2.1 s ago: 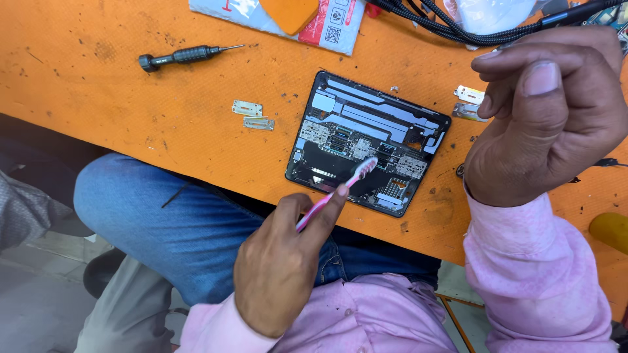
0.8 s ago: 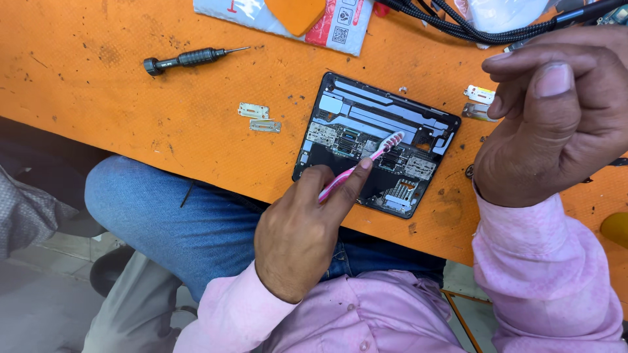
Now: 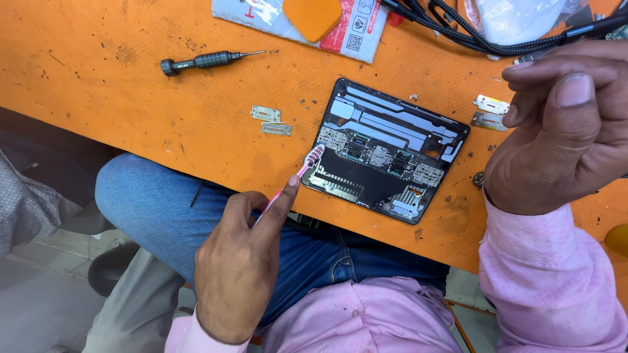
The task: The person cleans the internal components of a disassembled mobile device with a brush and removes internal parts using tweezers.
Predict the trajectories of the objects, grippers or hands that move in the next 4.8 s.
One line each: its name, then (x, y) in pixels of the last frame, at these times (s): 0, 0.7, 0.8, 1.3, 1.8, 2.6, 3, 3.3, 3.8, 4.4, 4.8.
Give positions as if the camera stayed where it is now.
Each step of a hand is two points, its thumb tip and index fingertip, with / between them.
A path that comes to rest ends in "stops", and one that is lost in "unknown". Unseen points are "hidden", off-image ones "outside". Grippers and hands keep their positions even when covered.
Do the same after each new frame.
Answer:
pink and white toothbrush: (285, 189) (322, 154) (315, 178) (317, 189) (329, 169) (225, 111) (253, 101) stops
disassembled foldable phone: (385, 151) (385, 151) (385, 151) (385, 151) (385, 151) (385, 151) (385, 151) (385, 151) (396, 143) (410, 180) (400, 178)
left hand: (269, 228)/(293, 178) (301, 189)/(323, 148) (291, 212)/(315, 172) (269, 226)/(298, 189) (283, 203)/(305, 170) (215, 132)/(204, 116) (246, 125)/(234, 103) (395, 216)/(404, 187) (386, 221)/(410, 196) (388, 260)/(367, 190) (356, 207)/(359, 181)

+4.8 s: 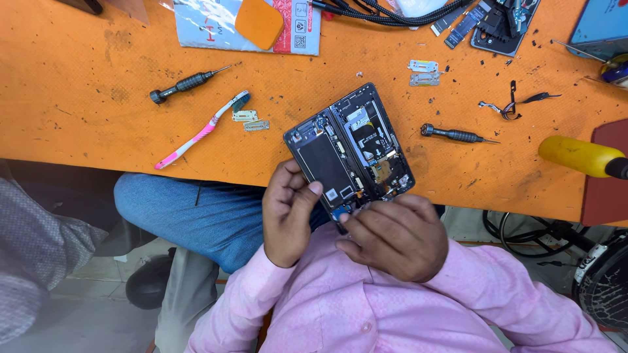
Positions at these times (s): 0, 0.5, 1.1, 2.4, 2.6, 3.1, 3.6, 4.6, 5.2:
black branched flex cable: (447, 21) (447, 21) (447, 21) (447, 21) (450, 32) (456, 60) (378, 189) (350, 200) (345, 188)
left hand: (316, 184)/(315, 164) (308, 194)/(299, 160) (318, 216)/(326, 206) (340, 213)/(342, 212) (338, 218)/(338, 214) (347, 237)/(338, 230) (363, 203)/(364, 187) (339, 193)/(332, 173) (335, 197)/(317, 185)
right hand: (341, 237)/(347, 220) (423, 180)/(433, 140) (423, 140)/(391, 132) (451, 52)/(464, 28) (461, 52)/(461, 36) (506, 92)/(504, 86) (393, 193)/(396, 192) (374, 208)/(366, 188) (372, 193)/(381, 172)

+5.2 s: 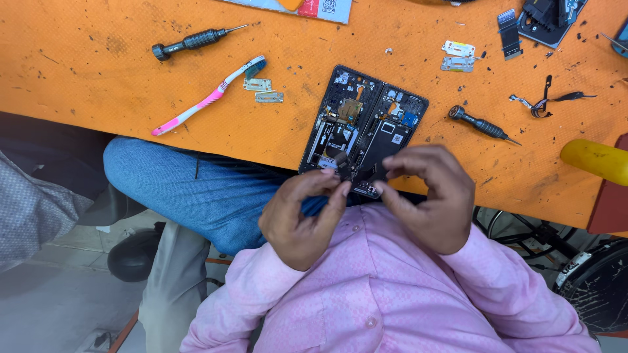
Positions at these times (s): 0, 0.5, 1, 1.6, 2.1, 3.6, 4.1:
black branched flex cable: (355, 176) (358, 172) (360, 192) hidden hidden hidden hidden
left hand: (342, 186)/(324, 172) (339, 189)/(320, 163) (348, 188)/(337, 155) (365, 220)/(350, 200) (356, 202)/(355, 186) (236, 243)/(221, 226) (137, 275)/(129, 272)
right hand: (380, 182)/(392, 161) (383, 181)/(370, 172) (377, 186)/(367, 175) (375, 176)/(375, 150) (462, 136)/(469, 130) (471, 200)/(477, 193) (469, 206)/(478, 193)

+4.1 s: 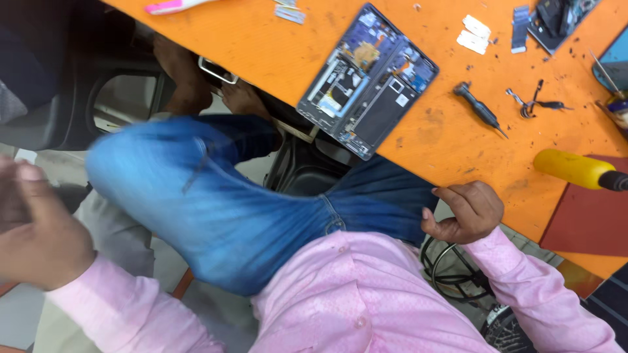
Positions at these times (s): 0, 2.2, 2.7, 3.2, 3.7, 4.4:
left hand: (29, 169)/(17, 162) (92, 41)/(98, 37) (97, 44)/(89, 36) (155, 123)/(155, 119) (228, 236)/(220, 234) (179, 220)/(171, 215)
right hand: (427, 203)/(437, 190) (311, 111)/(314, 110) (315, 111)/(320, 110) (311, 111)/(316, 110) (332, 150)/(338, 148) (319, 238)/(312, 229)

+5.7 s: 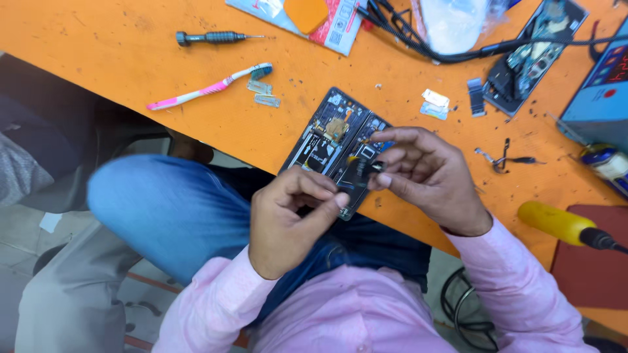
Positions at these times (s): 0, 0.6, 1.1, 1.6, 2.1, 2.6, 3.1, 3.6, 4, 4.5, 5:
black branched flex cable: (360, 175) (321, 158) (310, 155) (311, 155) (307, 154) (304, 153) (291, 139) (270, 115) (269, 118) (251, 115) (246, 113)
left hand: (341, 198)/(326, 197) (312, 172)/(307, 154) (294, 163)/(293, 149) (291, 160)/(291, 146) (290, 158)/(287, 144) (289, 161)/(286, 143) (278, 143)/(275, 125) (252, 121)/(246, 100) (251, 121)/(245, 100) (236, 119)/(228, 104) (311, 179)/(309, 157)
right hand: (383, 175)/(378, 134) (376, 141)/(380, 106) (390, 146)/(395, 144) (357, 158)/(361, 152) (368, 149)/(372, 143) (371, 147)/(369, 139) (388, 182)/(387, 176) (418, 211)/(428, 211) (417, 207)/(427, 210) (417, 214)/(424, 216) (357, 205)/(349, 181)

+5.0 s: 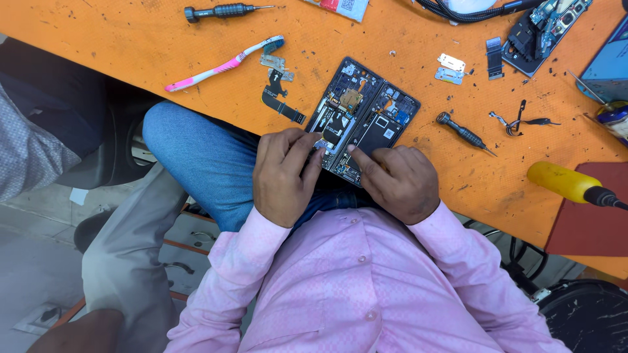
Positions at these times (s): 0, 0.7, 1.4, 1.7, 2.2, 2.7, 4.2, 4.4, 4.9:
left hand: (320, 152)/(317, 134) (223, 85)/(212, 68) (319, 167)/(322, 150) (283, 165)/(283, 146) (249, 146)/(245, 123) (245, 146)/(241, 121) unknown
right hand: (365, 173)/(355, 151) (421, 154)/(423, 146) (589, 234)/(606, 224) (483, 190)/(485, 183) (403, 167)/(402, 161) (397, 161)/(395, 154) (398, 159)/(400, 151) (397, 157)/(400, 149) (396, 170)/(398, 161)

